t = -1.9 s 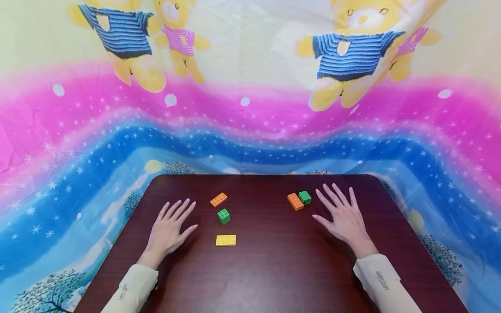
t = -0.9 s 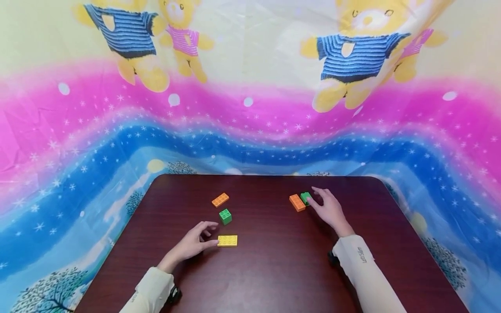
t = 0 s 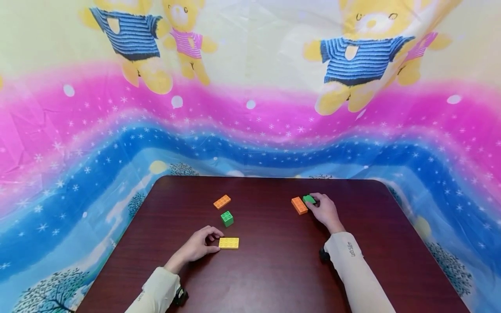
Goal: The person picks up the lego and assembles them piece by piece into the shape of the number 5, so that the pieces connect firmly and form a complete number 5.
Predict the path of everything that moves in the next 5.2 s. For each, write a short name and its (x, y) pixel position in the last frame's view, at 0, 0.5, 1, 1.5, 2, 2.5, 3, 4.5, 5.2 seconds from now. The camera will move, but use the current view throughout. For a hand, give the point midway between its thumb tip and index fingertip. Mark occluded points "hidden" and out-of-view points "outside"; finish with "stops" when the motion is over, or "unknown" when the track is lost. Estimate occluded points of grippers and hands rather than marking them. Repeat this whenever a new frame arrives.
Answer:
yellow flat lego plate: (229, 243) (229, 242) (230, 242) (234, 240) (247, 239) (260, 243) (264, 248) hidden (263, 249)
left hand: (223, 244) (224, 245) (225, 244) (229, 242) (242, 240) (254, 245) (258, 249) unknown

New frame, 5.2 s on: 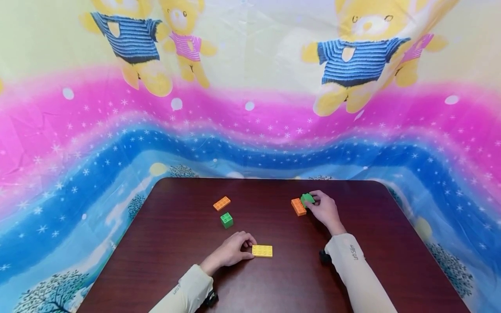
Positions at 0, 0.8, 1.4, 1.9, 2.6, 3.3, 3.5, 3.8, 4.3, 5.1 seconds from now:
green square lego brick: (307, 200) (295, 196) (287, 200) (283, 205) (281, 212) (274, 223) (273, 228) (270, 235) (270, 241) (269, 245)
right hand: (310, 198) (298, 196) (293, 200) (287, 206) (282, 213) (276, 226) (273, 230) (271, 238) (271, 246) (269, 249)

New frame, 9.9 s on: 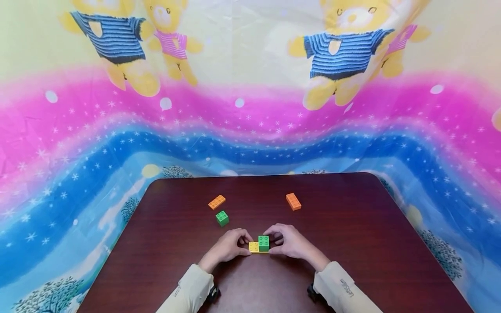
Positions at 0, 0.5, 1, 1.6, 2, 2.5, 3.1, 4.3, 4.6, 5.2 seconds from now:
thick orange rectangular lego brick: (294, 202) (294, 202) (294, 202) (293, 200) (293, 200) (293, 201) (293, 201) (287, 202) (282, 202) (270, 206)
right hand: (268, 245) (285, 209) (297, 196) (298, 200) (298, 202) (296, 202) (298, 203) (291, 203) (286, 203) (276, 208)

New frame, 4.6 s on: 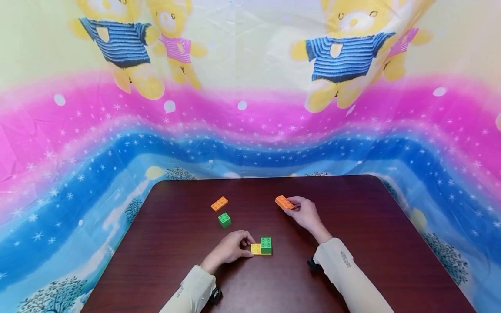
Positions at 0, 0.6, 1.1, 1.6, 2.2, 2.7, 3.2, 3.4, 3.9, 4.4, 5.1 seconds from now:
thick orange rectangular lego brick: (284, 203) (272, 207) (267, 215) (264, 223) (261, 234) (261, 237) stops
right hand: (288, 205) (278, 210) (273, 219) (270, 226) (266, 236) (266, 239) stops

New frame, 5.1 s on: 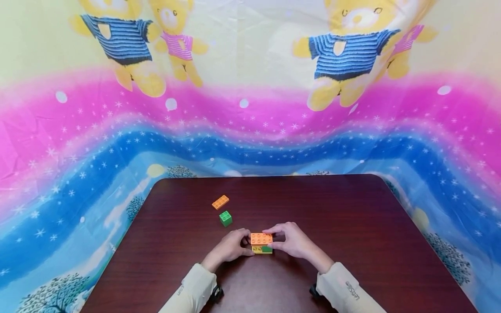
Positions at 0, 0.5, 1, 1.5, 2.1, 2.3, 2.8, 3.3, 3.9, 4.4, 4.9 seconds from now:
left hand: (255, 251) (255, 250) (255, 250) (254, 250) (255, 251) (255, 251) (255, 250) (244, 226) (227, 210) (230, 215) (230, 218)

